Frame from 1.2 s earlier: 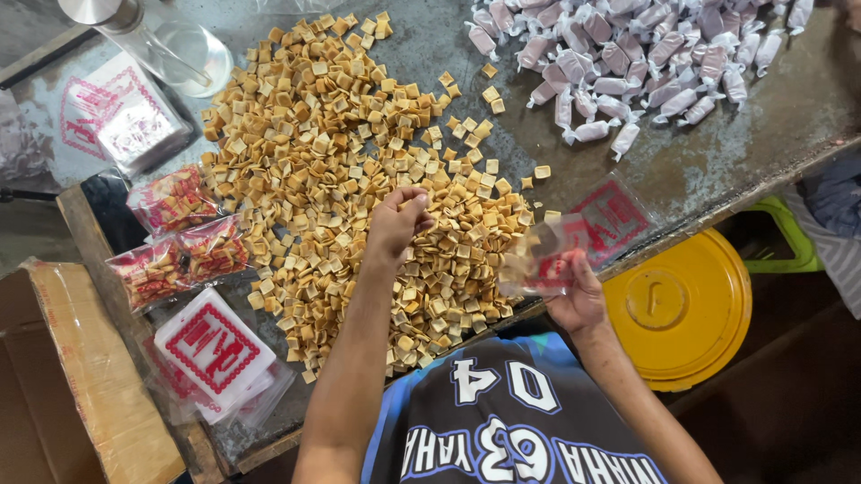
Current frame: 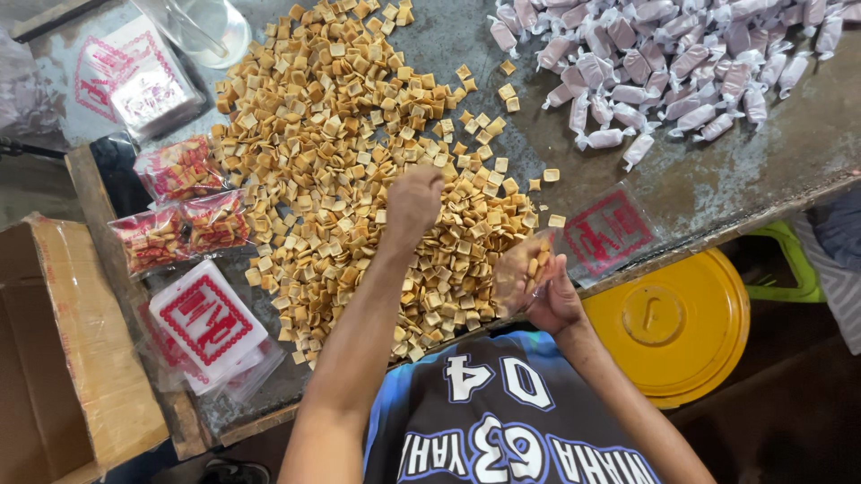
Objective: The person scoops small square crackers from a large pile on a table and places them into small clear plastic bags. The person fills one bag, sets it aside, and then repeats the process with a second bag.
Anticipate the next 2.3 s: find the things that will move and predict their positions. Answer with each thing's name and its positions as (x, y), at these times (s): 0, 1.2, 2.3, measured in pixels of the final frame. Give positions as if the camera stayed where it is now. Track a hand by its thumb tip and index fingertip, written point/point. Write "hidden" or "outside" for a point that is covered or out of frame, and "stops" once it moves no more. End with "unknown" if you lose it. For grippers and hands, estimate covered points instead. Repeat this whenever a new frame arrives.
clear plastic bag with red print, partly filled with crackers: (525, 273) (537, 267) (506, 277)
left hand: (445, 186)/(445, 182) (398, 199)/(399, 190) (339, 226)/(348, 223)
right hand: (560, 255)/(526, 245) (568, 252)/(540, 243) (525, 272)/(506, 253)

